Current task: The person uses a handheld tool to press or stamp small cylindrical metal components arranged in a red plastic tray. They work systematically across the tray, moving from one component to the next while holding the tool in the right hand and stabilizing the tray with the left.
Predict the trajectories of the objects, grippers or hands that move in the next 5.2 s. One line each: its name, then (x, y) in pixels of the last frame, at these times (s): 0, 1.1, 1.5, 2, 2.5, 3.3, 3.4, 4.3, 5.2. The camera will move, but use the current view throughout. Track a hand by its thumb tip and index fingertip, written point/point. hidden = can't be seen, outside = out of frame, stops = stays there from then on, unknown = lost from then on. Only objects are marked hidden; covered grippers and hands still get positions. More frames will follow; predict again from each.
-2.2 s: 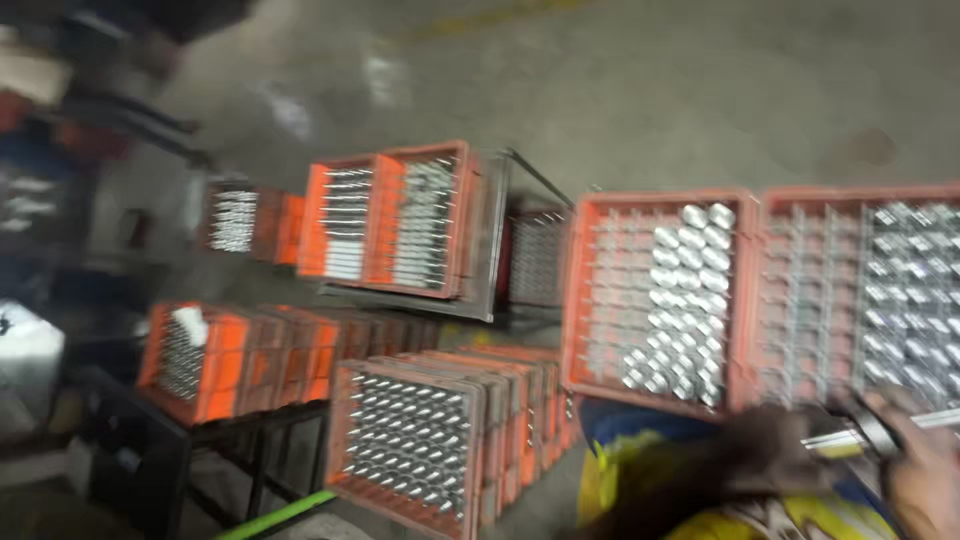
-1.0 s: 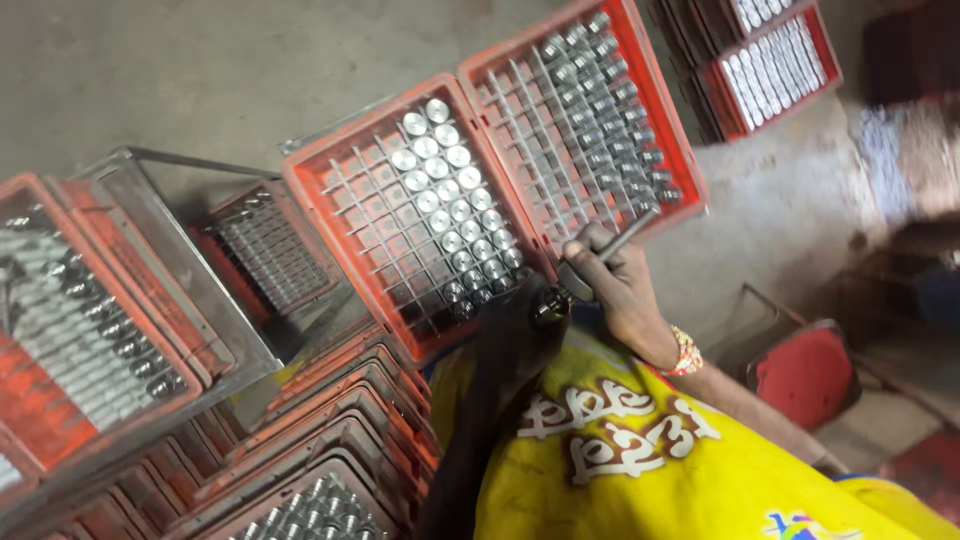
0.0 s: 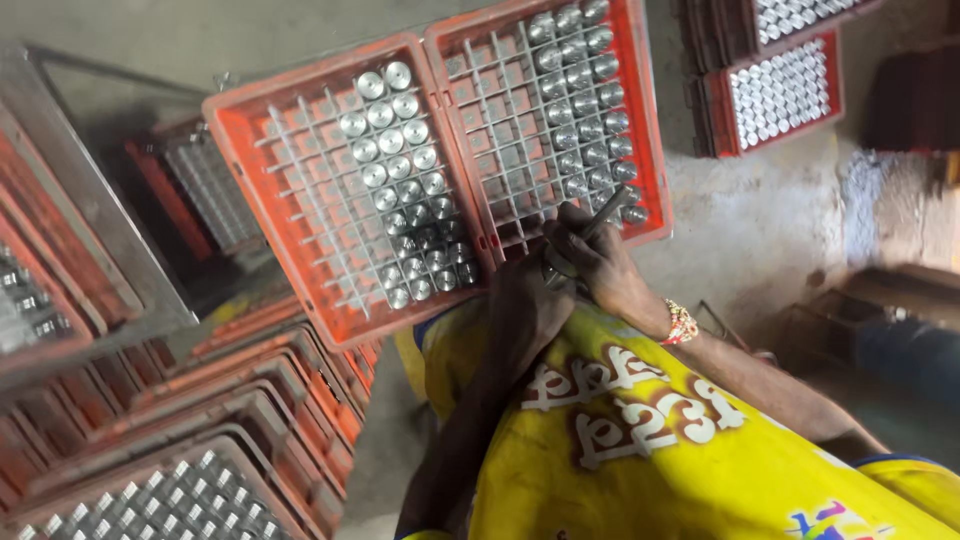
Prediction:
round metal gauge tool with rod handle: (578, 243) (652, 266) (645, 275) (635, 228) (576, 256) (706, 217) (751, 205) (684, 245) (548, 287)
small steel cylinder: hidden hidden (562, 189) (536, 244) (545, 278) (371, 251) (359, 249) hidden (380, 260)
small steel cylinder: hidden hidden (551, 168) hidden hidden hidden hidden (556, 176) (519, 300)
left hand: (567, 265)/(565, 253) (463, 224)/(450, 196) (565, 205)/(570, 175) (575, 237)/(552, 245) (570, 268)/(566, 248) (384, 244)/(371, 237) (368, 249)/(359, 243) (567, 191)/(568, 165) (559, 324)/(556, 299)
right hand: (561, 231)/(560, 243) (669, 255)/(651, 251) (665, 266)/(636, 269) (648, 209)/(630, 217) (571, 248)/(562, 257) (744, 218)/(711, 217) (790, 213)/(748, 216) (704, 236)/(686, 240) (542, 283)/(539, 283)

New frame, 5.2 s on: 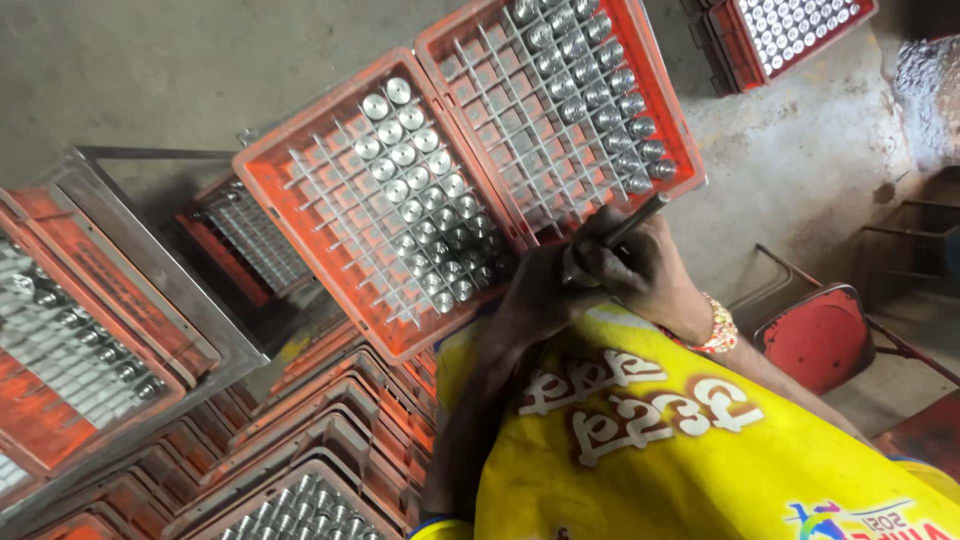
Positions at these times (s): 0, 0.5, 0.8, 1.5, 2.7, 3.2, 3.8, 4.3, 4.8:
round metal gauge tool with rod handle: (595, 251) (817, 119) (734, 179) (731, 178) (751, 125) (699, 183) (748, 175) (739, 187) (677, 207)
small steel cylinder: (569, 273) (393, 234) hidden hidden hidden hidden hidden hidden hidden
small steel cylinder: hidden hidden hidden (537, 168) (430, 242) (365, 215) (368, 198) hidden hidden
small steel cylinder: (558, 89) (558, 89) (558, 89) (558, 89) (558, 89) (558, 89) (558, 89) (553, 94) (584, 256)
left hand: (616, 287)/(607, 263) (407, 235)/(383, 228) (440, 203)/(429, 188) (527, 168)/(525, 152) (444, 229)/(413, 230) (379, 209)/(360, 207) (391, 182)/(378, 182) (563, 108)/(555, 72) (616, 238)/(591, 234)
right hand: (589, 248)/(586, 249) (861, 105)/(821, 126) (771, 159)/(738, 167) (751, 167)/(731, 173) (796, 106)/(744, 112) (727, 155)/(704, 168) (769, 159)/(747, 168) (757, 173)/(732, 179) (693, 185)/(676, 189)

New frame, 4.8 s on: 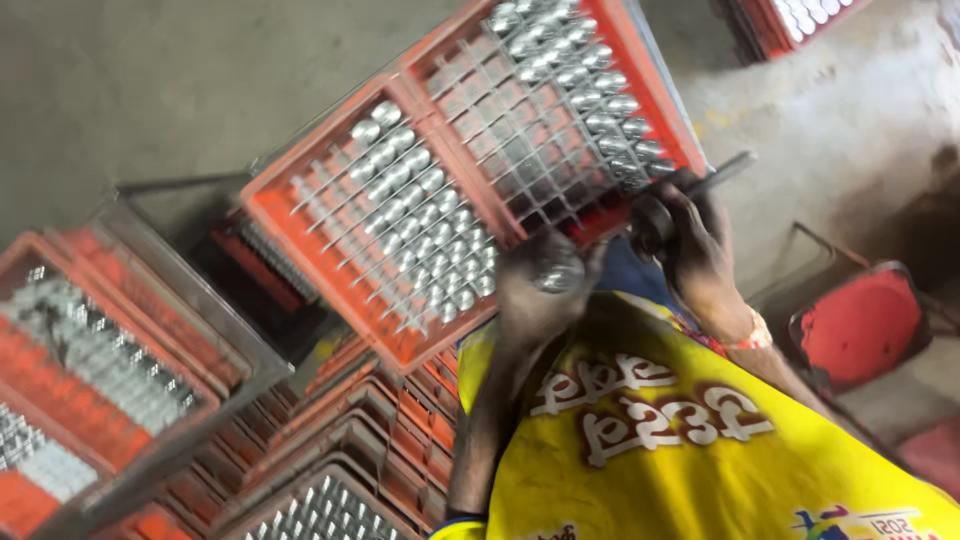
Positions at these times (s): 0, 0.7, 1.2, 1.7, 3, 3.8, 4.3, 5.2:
round metal gauge tool with rod handle: (660, 214) (622, 219) (688, 178) (705, 171) (607, 228) (854, 82) (715, 204) (686, 190)
small steel cylinder: (557, 276) (474, 270) (337, 220) hidden (377, 239) stops
small steel cylinder: hidden hidden hidden hidden (567, 256) (366, 208) hidden hidden
small steel cylinder: (531, 43) (531, 43) (531, 43) (531, 43) (531, 43) (531, 43) (531, 43) (562, 227)
left hand: (592, 254)/(567, 251) (493, 259)/(469, 247) (344, 201)/(334, 206) (480, 170)/(471, 172) (595, 252)/(576, 248) (384, 206)/(358, 204) (430, 123)/(417, 104) (599, 218)/(582, 229)
right hand: (675, 192)/(658, 196) (641, 194)/(630, 194) (676, 174)/(705, 135) (722, 138)/(705, 134) (614, 220)/(602, 229) (916, 74)/(874, 73) (740, 178)/(713, 191) (692, 172)/(682, 185)

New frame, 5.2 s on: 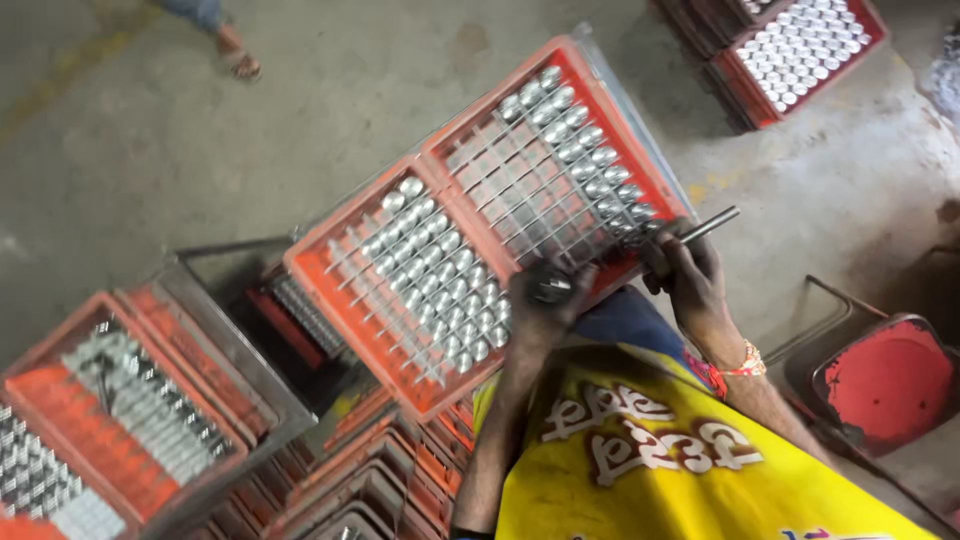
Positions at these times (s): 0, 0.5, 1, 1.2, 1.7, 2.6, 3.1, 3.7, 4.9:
round metal gauge tool with rod handle: (665, 251) (581, 290) (628, 254) (804, 167) (723, 248) (692, 242) (581, 282) (551, 315) (718, 247)
small steel cylinder: (552, 285) (548, 286) (544, 286) (391, 244) hidden hidden (364, 261) stops
small steel cylinder: (510, 106) (510, 106) (510, 106) (510, 106) (510, 106) (447, 196) (546, 296) (545, 319) (343, 252)
left hand: (587, 277)/(572, 287) (586, 304)/(575, 298) (550, 283)/(533, 272) (403, 234)/(381, 238) (464, 161)/(454, 158) (486, 162)/(472, 149) (574, 290)/(555, 286) (579, 321)/(577, 320) (344, 251)/(330, 242)
right hand: (668, 235)/(660, 246) (584, 272)/(574, 289) (646, 245)/(633, 238) (848, 156)/(814, 170) (749, 231)/(730, 236) (722, 223)/(695, 226) (585, 267)/(580, 269) (542, 305)/(562, 315) (746, 227)/(720, 236)

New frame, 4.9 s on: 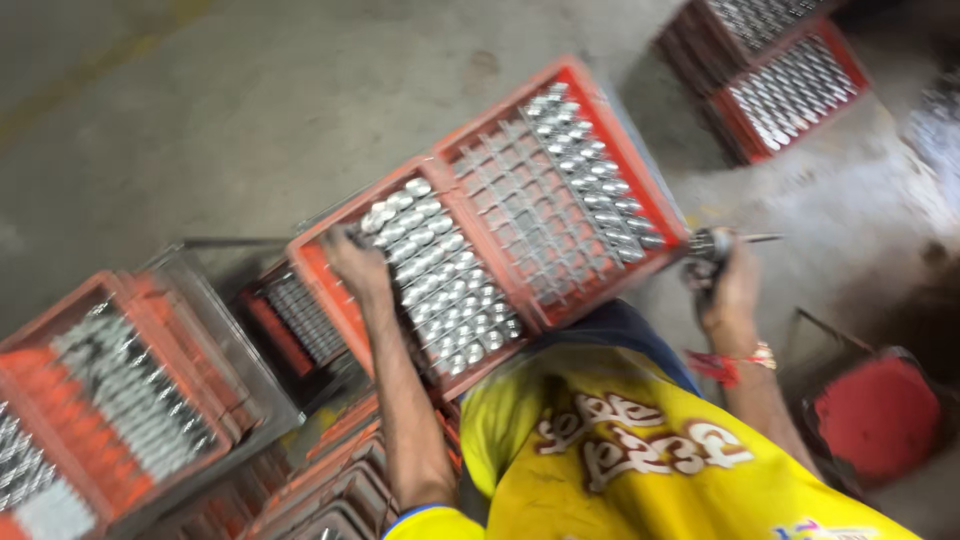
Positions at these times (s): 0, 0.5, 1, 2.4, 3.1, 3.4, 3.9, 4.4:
round metal gauge tool with rod handle: (713, 247) (745, 277) (724, 278) (583, 299) (760, 214) (715, 236) (758, 246) (710, 240)
small steel cylinder: (357, 237) (369, 233) (381, 229) (372, 224) stops
small steel cylinder: hidden hidden hidden (572, 318) (447, 375) (440, 368) hidden hidden
small steel cylinder: hidden hidden hidden hidden hidden hidden (627, 231) (592, 290)
left hand: (358, 234)/(347, 224) (443, 215)/(402, 212) (396, 206)/(391, 206) (590, 305)/(578, 310) (454, 374)/(428, 365) (447, 362)/(437, 356) (615, 251)/(624, 230) (650, 285)/(629, 283)
right hand: (738, 229)/(714, 237) (762, 264)/(739, 269) (745, 267)/(713, 267) (577, 301)/(578, 301) (785, 199)/(760, 219) (743, 219)/(720, 224) (776, 230)/(762, 232) (723, 225)/(707, 235)

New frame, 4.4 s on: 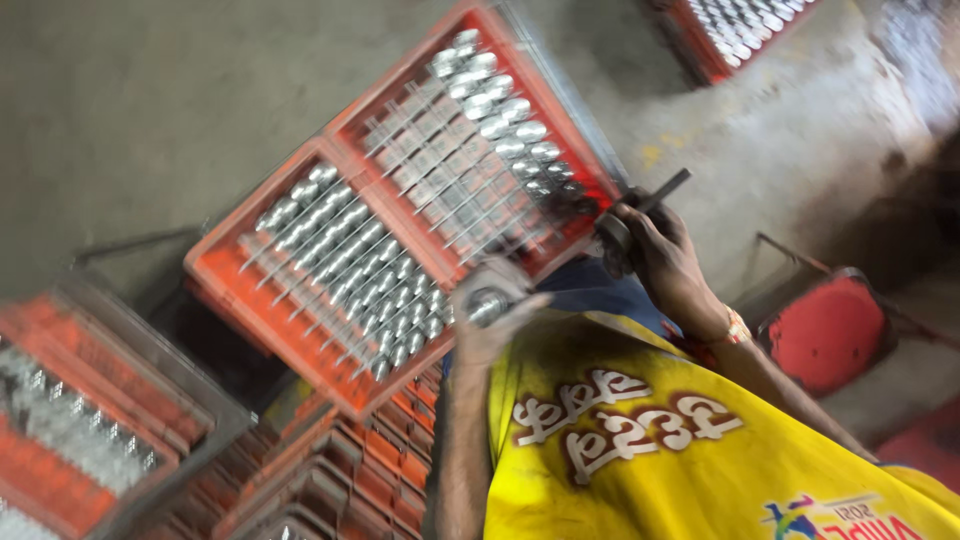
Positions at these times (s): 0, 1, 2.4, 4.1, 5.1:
round metal gauge tool with rod handle: (621, 226) (558, 236) (640, 191) (568, 180) (652, 210)
small steel cylinder: (486, 306) (413, 341) hidden hidden hidden
small steel cylinder: hidden hidden (498, 235) (382, 338) hidden
left hand: (549, 296)/(528, 293) (425, 347)/(400, 332) (515, 249)/(503, 226) (394, 325)/(361, 325) (519, 174)/(521, 158)
right hand: (633, 209)/(618, 220) (563, 214)/(554, 222) (652, 173)/(639, 184) (585, 164)/(573, 177) (672, 196)/(652, 203)

